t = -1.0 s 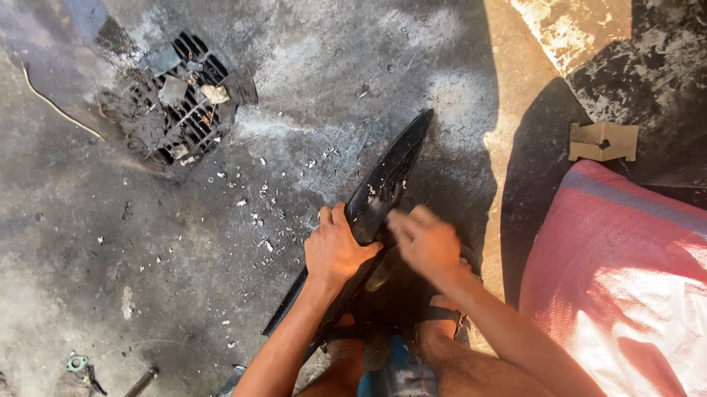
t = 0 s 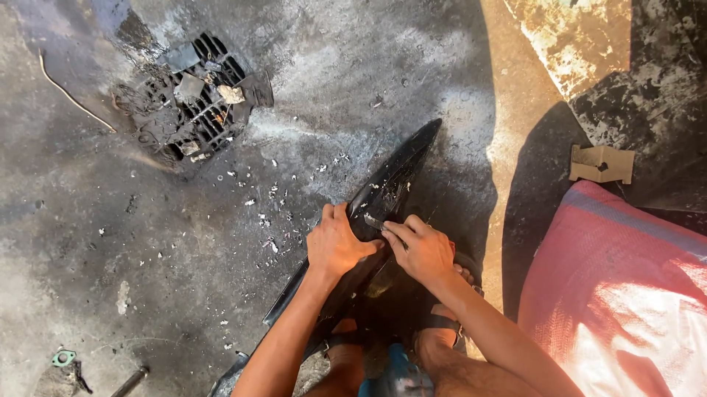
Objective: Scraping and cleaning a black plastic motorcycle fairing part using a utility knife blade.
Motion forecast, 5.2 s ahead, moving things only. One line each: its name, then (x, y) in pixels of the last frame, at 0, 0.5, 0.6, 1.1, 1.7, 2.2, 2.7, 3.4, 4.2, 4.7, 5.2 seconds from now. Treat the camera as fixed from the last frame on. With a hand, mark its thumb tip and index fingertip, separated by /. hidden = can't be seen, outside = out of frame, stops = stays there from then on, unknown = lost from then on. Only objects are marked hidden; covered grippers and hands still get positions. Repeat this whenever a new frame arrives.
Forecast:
red utility knife: (409, 235) (409, 234) (408, 227) (418, 216) (415, 214) (425, 207) (420, 208) (414, 220) (419, 209) (426, 205) (437, 208)
right hand: (389, 230)/(386, 224) (384, 228)/(383, 223) (388, 223)/(388, 218) (398, 213)/(397, 207) (394, 215)/(393, 208) (399, 207)/(401, 203) (397, 206)/(398, 202) (390, 218)/(392, 213) (399, 201)/(401, 196) (408, 198)/(408, 196) (424, 190)/(420, 201)

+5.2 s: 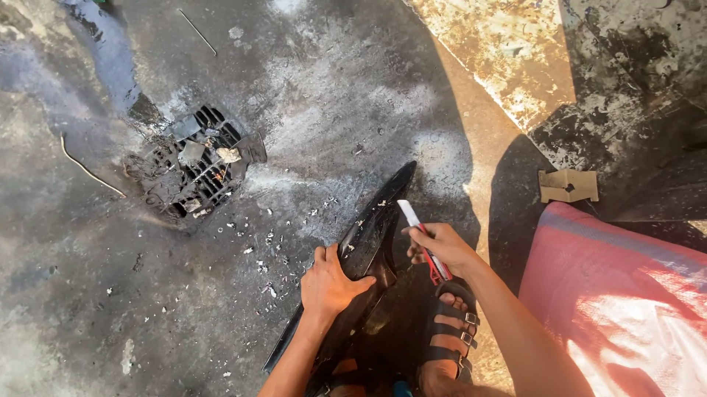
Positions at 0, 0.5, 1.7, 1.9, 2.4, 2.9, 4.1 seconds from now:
black plastic motorcycle fairing: (347, 287) (347, 289) (352, 295) (352, 295) (353, 297) (354, 300) (324, 311)
red utility knife: (425, 243) (452, 256) (395, 270) (445, 216) (404, 265) (412, 223) (393, 282)
left hand: (368, 281)/(335, 250) (369, 282)/(335, 250) (372, 282)/(339, 248) (370, 284)/(332, 248) (370, 285)/(335, 261) (365, 286)/(338, 264) (333, 280)/(328, 265)
right hand: (412, 227)/(409, 238) (440, 238)/(436, 246) (397, 259)/(405, 257) (430, 227)/(443, 229) (410, 250)/(423, 256) (393, 235)/(414, 233) (380, 295)/(394, 291)

